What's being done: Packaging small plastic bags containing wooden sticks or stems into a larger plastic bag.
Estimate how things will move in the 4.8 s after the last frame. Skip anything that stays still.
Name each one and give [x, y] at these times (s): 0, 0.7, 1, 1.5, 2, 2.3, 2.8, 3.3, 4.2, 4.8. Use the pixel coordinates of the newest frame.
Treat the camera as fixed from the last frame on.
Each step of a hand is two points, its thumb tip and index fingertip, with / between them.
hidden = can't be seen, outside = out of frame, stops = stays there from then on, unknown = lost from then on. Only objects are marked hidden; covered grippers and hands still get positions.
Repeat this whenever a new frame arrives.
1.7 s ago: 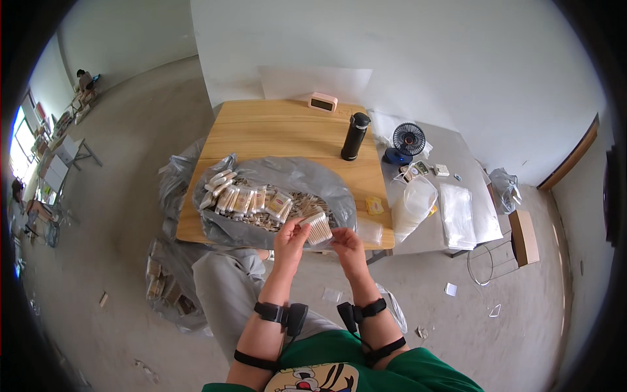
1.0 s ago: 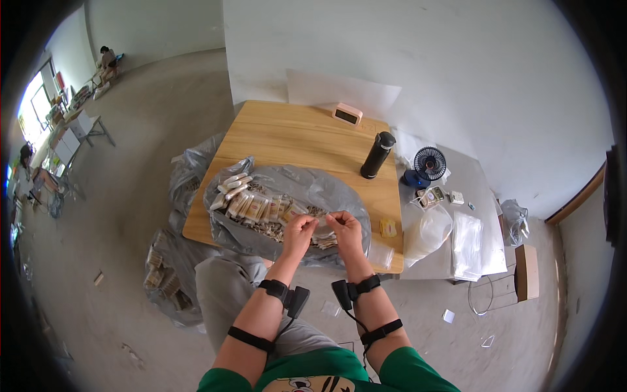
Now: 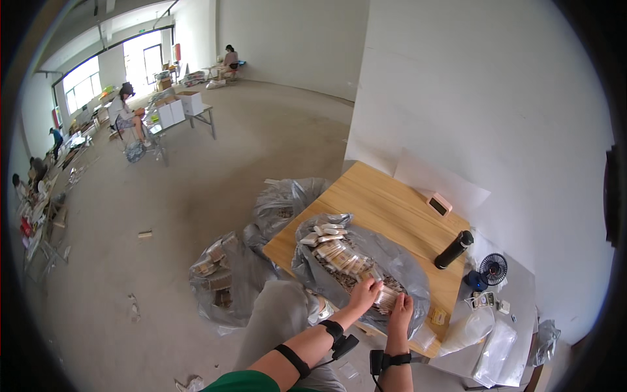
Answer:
small clear cotton swab bag: [388, 297] [374, 295] [373, 295] [373, 293] [370, 290] [360, 288] [370, 290] [376, 287] [360, 306] [394, 336]
yellow paper label: hidden hidden hidden hidden hidden hidden [372, 300] [378, 300] [433, 312] hidden
left hand: [382, 282]/[375, 286] [371, 283]/[367, 285] [367, 282]/[362, 287] [365, 280]/[359, 285] [358, 276]/[353, 281] [351, 273]/[346, 277] [371, 280]/[367, 279] [371, 273]/[371, 271] [346, 290]/[346, 295] [390, 322]/[388, 324]
right hand: [400, 293]/[397, 297] [382, 289]/[379, 296] [382, 286]/[381, 291] [392, 284]/[389, 291] [400, 283]/[397, 291] [407, 286]/[409, 289] [385, 291]/[376, 292] [387, 296]/[385, 296] [437, 313]/[438, 313] [402, 345]/[410, 341]

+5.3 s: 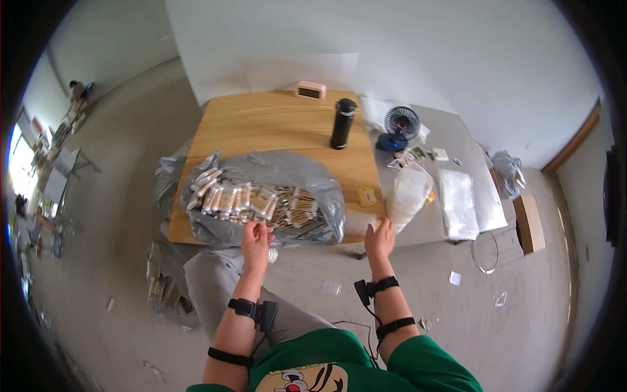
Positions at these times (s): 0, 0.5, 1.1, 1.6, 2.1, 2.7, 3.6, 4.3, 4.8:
small clear cotton swab bag: [263, 202] [268, 205] [268, 199] [322, 232] [322, 246] [314, 240] [308, 240] [311, 245] [302, 221]
left hand: [262, 223]/[263, 225] [282, 213]/[275, 197] [277, 201]/[272, 196] [321, 235]/[318, 234] [325, 233]/[325, 243] [326, 241]/[323, 242] [315, 250]/[311, 252] [319, 254]/[311, 254] [296, 220]/[296, 215]
right hand: [372, 227]/[383, 220] [349, 240]/[357, 222] [371, 218]/[379, 206] [335, 225]/[337, 230] [328, 240]/[328, 241] [330, 243]/[326, 234] [321, 254]/[319, 241] [333, 241]/[330, 238] [325, 229]/[322, 215]

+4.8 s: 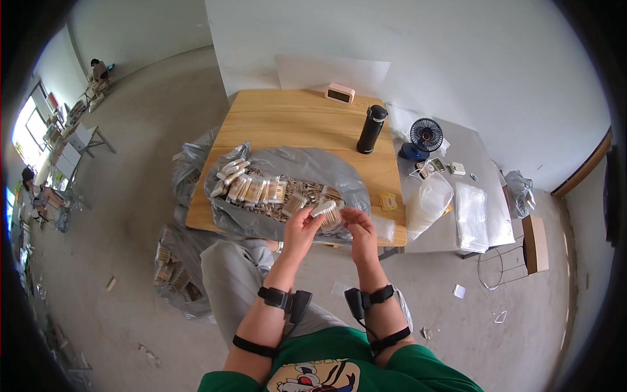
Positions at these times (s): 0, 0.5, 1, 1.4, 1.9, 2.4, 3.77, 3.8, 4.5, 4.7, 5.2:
small clear cotton swab bag: [327, 214] [318, 204] [314, 203] [313, 202] [312, 215] [301, 211] [252, 207] [254, 207] [272, 216] [278, 222] [313, 227]
yellow paper label: hidden hidden hidden hidden hidden hidden hidden hidden [375, 205] [382, 200] [388, 200]
left hand: [321, 213]/[320, 208] [313, 199]/[311, 198] [295, 189]/[294, 196] [301, 200]/[301, 206] [298, 204]/[296, 216] [280, 201]/[285, 205] [236, 203]/[242, 203] [236, 203]/[242, 203] [252, 210]/[257, 208] [259, 215]/[265, 214] [298, 217]/[303, 217]
right hand: [346, 225]/[345, 211] [324, 194]/[324, 195] [329, 197]/[320, 199] [336, 194]/[327, 201] [326, 200]/[321, 206] [329, 197]/[328, 202] [283, 216]/[287, 207] [284, 216]/[288, 206] [381, 213]/[378, 205] [385, 211]/[385, 202] [388, 207]/[388, 206]

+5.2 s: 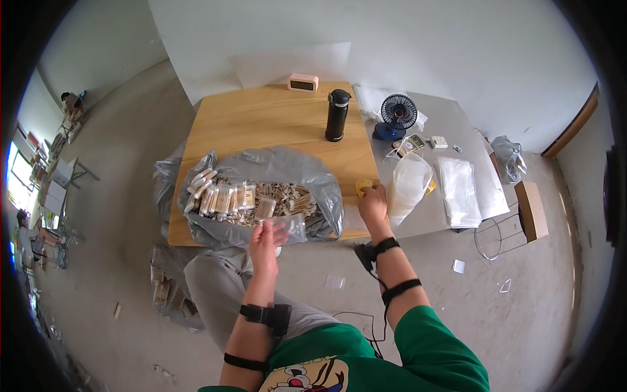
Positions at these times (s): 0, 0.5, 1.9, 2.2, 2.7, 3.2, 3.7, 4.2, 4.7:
small clear cotton swab bag: [285, 229] [328, 250] hidden hidden hidden hidden hidden hidden hidden
small clear cotton swab bag: [265, 209] [265, 209] [258, 200] [304, 225] [309, 237] [300, 246] [286, 235] [290, 242] [286, 226]
left hand: [267, 222]/[274, 220] [307, 237]/[308, 240] [263, 209]/[257, 201] [302, 224]/[302, 214] [308, 228]/[306, 236] [297, 238]/[304, 242] [295, 245]/[289, 250] [296, 250]/[293, 249] [275, 227]/[275, 222]
right hand: [365, 194]/[365, 192] [348, 244]/[355, 235] [362, 209]/[366, 196] [322, 208]/[319, 203] [318, 228]/[319, 228] [306, 247]/[303, 241] [301, 248]/[299, 238] [309, 240]/[306, 233] [310, 236]/[307, 221]

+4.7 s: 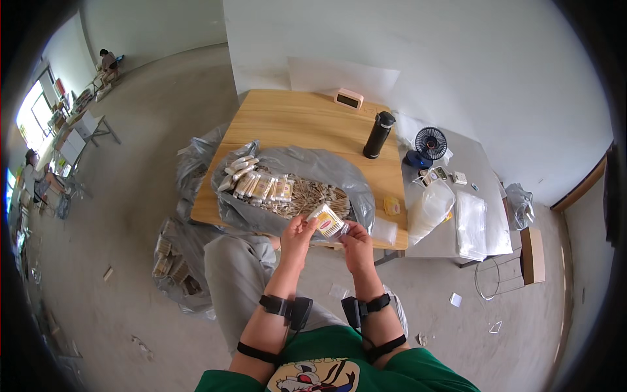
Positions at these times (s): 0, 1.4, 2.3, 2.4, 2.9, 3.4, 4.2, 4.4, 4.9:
small clear cotton swab bag: [326, 220] [315, 201] [273, 208] [269, 207] [261, 219] [295, 226] [348, 237] [383, 228] hidden
yellow paper label: hidden hidden [291, 213] [291, 212] [300, 200] [389, 204] hidden hidden hidden
left hand: [315, 219]/[314, 216] [297, 194]/[298, 203] [261, 197]/[258, 206] [256, 197]/[255, 205] [248, 210]/[249, 219] [279, 217]/[283, 226] [334, 230]/[331, 237] [307, 220]/[307, 228] [269, 200]/[265, 196]
right hand: [341, 236]/[342, 222] [333, 192]/[327, 199] [313, 196]/[319, 194] [299, 209]/[306, 205] [303, 204]/[310, 207] [393, 204]/[394, 205] [370, 247]/[378, 237] [396, 237]/[403, 231] [368, 235]/[372, 217]

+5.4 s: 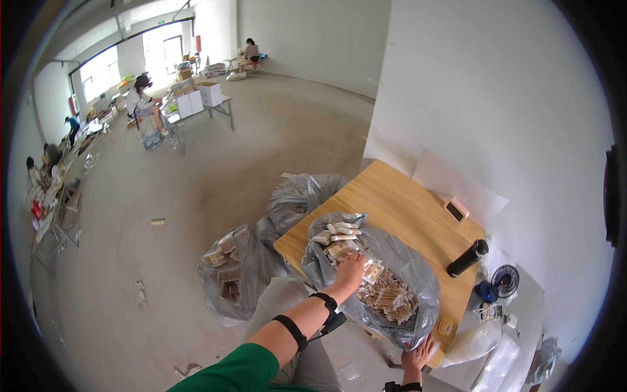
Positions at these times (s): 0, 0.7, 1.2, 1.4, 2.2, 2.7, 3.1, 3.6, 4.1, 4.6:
small clear cotton swab bag: [357, 261] [389, 322] [384, 327] [386, 323] [388, 326] [401, 324] [391, 316] [390, 301] [392, 295] [382, 302]
left hand: [362, 269]/[362, 260] [386, 317]/[391, 311] [380, 321]/[374, 321] [384, 319]/[381, 327] [383, 333]/[378, 332] [385, 323]/[378, 313] [386, 315]/[386, 309] [389, 296]/[384, 295] [385, 285]/[379, 285] [382, 288]/[373, 293]
right hand: [407, 345]/[423, 332] [405, 318]/[404, 319] [393, 333]/[395, 329] [387, 334]/[389, 328] [397, 335]/[404, 328] [405, 335]/[407, 329] [399, 323]/[404, 316] [398, 294]/[396, 295] [406, 297]/[398, 298] [394, 295]/[388, 301]

